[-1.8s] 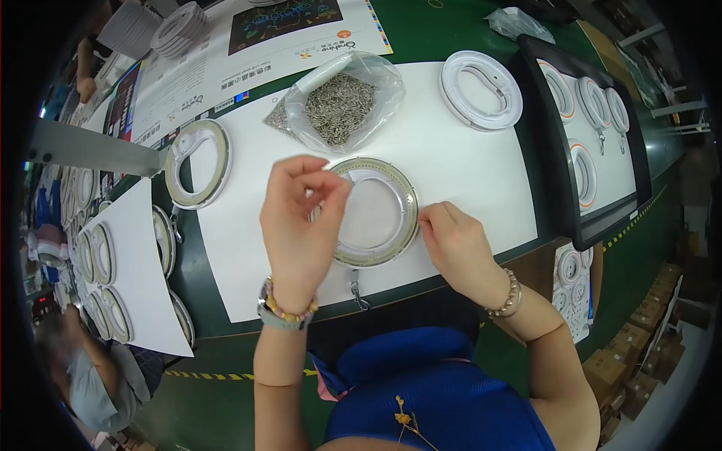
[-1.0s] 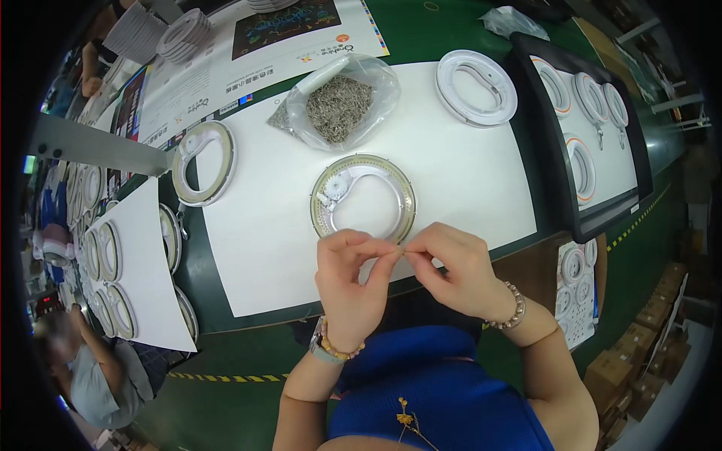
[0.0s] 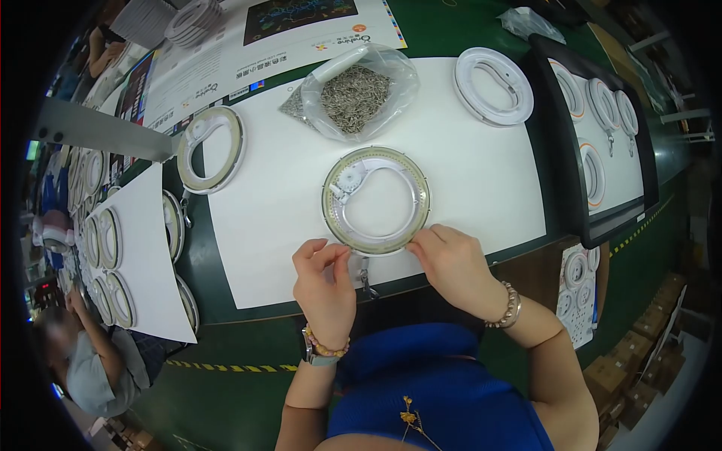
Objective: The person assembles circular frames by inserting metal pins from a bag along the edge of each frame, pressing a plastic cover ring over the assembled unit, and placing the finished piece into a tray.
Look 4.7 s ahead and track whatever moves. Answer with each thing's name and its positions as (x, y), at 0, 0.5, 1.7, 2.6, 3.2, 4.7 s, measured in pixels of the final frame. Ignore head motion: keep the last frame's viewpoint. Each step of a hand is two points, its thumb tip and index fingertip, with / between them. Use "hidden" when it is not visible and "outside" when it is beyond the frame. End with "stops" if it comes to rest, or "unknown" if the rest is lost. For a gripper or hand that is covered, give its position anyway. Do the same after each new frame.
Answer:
left hand: (341, 253)/(327, 243) (340, 252)/(316, 227) (339, 107)/(339, 108) (309, 202)/(300, 200) (336, 247)/(328, 244) (289, 237)/(281, 223)
right hand: (411, 250)/(423, 248) (363, 111)/(356, 106) (369, 104)/(368, 101) (424, 243)/(424, 236) (388, 281)/(380, 251) (474, 114)/(469, 84)

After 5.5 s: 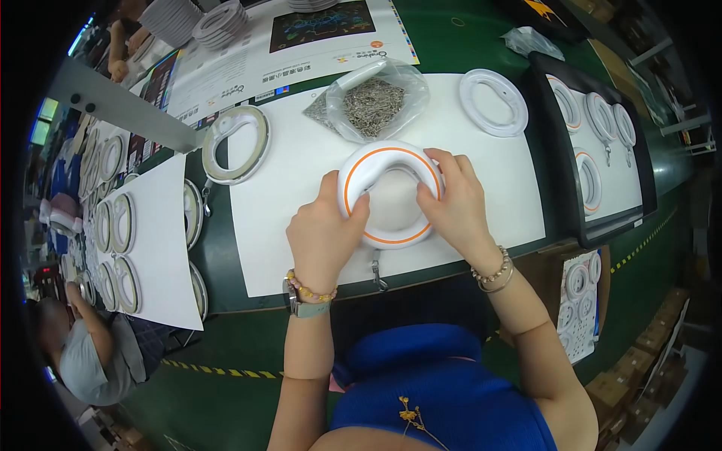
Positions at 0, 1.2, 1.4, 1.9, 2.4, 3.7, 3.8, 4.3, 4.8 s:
circular frame with metal clasp: (387, 205) (389, 202) (388, 200) (388, 199) (393, 199) (422, 197) (418, 196) (411, 131) (623, 163)
white cover ring with orange stripe: (390, 194) (390, 196) (390, 195) (390, 195) (395, 196) (420, 197) (417, 196) (415, 125) (625, 162)
left hand: (364, 199)/(338, 178) (362, 192)/(338, 181) (356, 189)/(338, 183) (347, 188)/(339, 181) (350, 194)/(344, 185) (394, 172)/(372, 134) (389, 170)/(365, 130) (338, 136)/(353, 113) (229, 204)/(230, 165)
right hand: (424, 186)/(430, 151) (422, 186)/(426, 155) (422, 187)/(426, 155) (421, 188)/(427, 156) (424, 184)/(427, 152) (374, 127)/(389, 133) (365, 124)/(386, 133) (401, 215)/(400, 170) (615, 183)/(624, 171)

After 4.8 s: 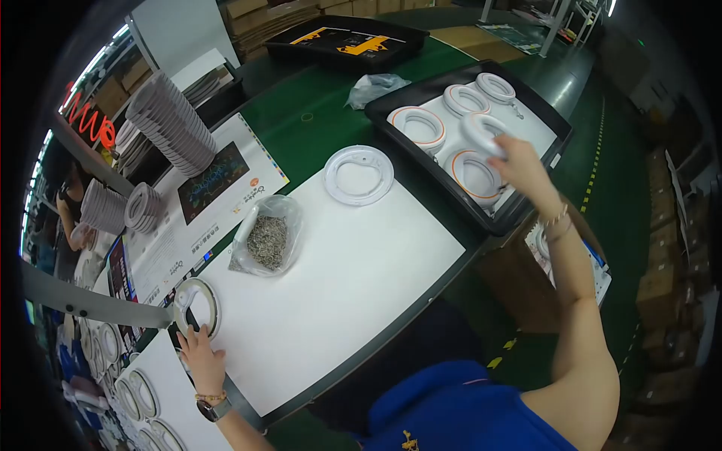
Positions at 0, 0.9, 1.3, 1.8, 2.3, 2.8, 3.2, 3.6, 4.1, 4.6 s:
circular frame with metal clasp: (487, 136) (516, 146) (503, 147) stops
white cover ring with orange stripe: (487, 134) (515, 146) (503, 147) stops
circular frame with metal clasp: (196, 310) (295, 317) (306, 311) (310, 316) stops
left hand: (213, 355)/(200, 327) (330, 342)/(323, 334) (342, 330)/(333, 323) (288, 308)/(282, 298) (260, 253)/(262, 253) (249, 253)/(247, 244) (243, 265)/(234, 252) (288, 294)/(279, 283) (295, 290)/(289, 282) (295, 288)/(289, 282)
right hand: (490, 160)/(494, 141) (521, 159)/(519, 153) (308, 231)/(303, 226) (278, 248)/(270, 247) (278, 272)/(277, 270) (282, 306)/(279, 305) (286, 305)/(278, 304) (276, 254)/(271, 251) stops

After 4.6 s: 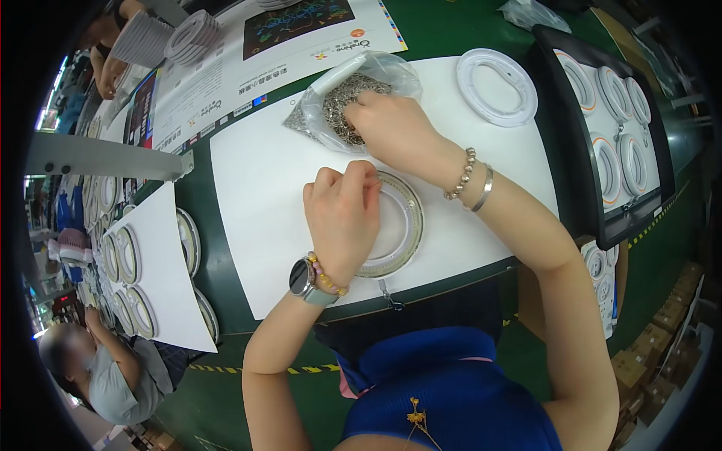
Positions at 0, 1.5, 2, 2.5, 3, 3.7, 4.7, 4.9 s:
left hand: (372, 184)/(370, 175) (340, 114)/(343, 111) (380, 207)/(382, 198) (396, 210)/(400, 204) (362, 177)/(366, 169) (334, 115)/(338, 112) (382, 252)/(382, 241) (383, 252)/(382, 242)
right hand: (363, 125)/(360, 120) (343, 246)/(333, 239) (364, 119)/(360, 113) (377, 108)/(365, 96) (388, 183)/(389, 179) (369, 265)/(362, 259) (371, 118)/(362, 110) (370, 119)/(362, 109)

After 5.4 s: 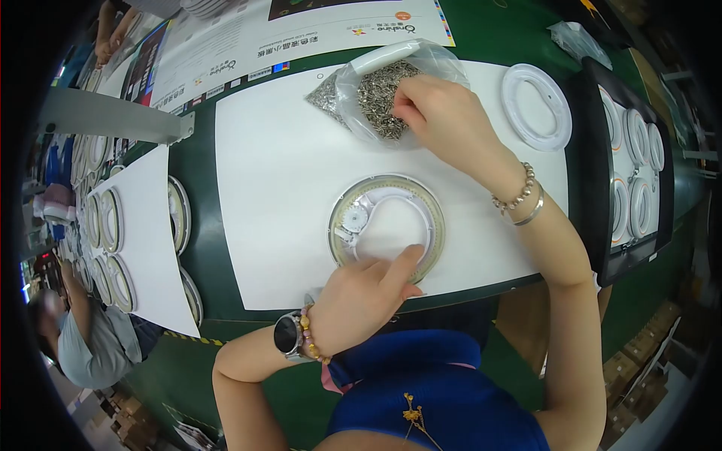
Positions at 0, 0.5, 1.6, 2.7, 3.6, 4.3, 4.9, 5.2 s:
left hand: (407, 290)/(415, 251) (379, 102)/(382, 96) (369, 96)/(371, 93) (329, 192)/(316, 179) (376, 105)/(381, 102) (311, 210)/(307, 205) (319, 230)/(312, 226) (319, 230)/(312, 226)
right hand: (400, 106)/(405, 107) (386, 173)/(378, 171) (409, 109)/(403, 103) (396, 105)/(398, 100) (423, 143)/(420, 140) (420, 180)/(415, 174) (401, 118)/(401, 112) (428, 122)/(428, 113)

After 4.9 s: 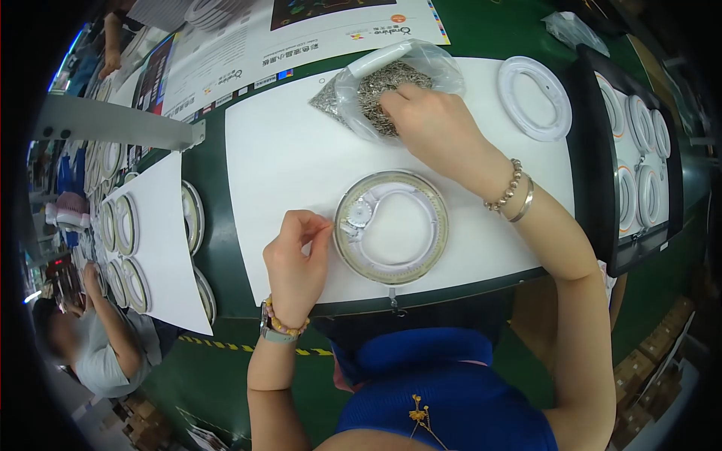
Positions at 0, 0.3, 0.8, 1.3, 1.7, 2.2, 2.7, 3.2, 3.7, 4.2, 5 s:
left hand: (325, 226)/(318, 222) (325, 225)/(318, 221) (333, 159)/(336, 149) (389, 106)/(391, 106) (336, 135)/(343, 132) (334, 260)/(325, 252) (333, 259)/(319, 256) (312, 253)/(302, 237) (390, 116)/(391, 115) (377, 96)/(378, 98) (358, 286)/(356, 283)
right hand: (399, 115)/(398, 110) (424, 118)/(423, 108) (447, 193)/(447, 191) (447, 186)/(445, 185) (393, 113)/(392, 110) (393, 107)/(398, 106) (401, 102)/(402, 101) (458, 193)/(460, 191) (458, 231)/(458, 227) (442, 171)/(444, 168) (409, 97)/(408, 96)

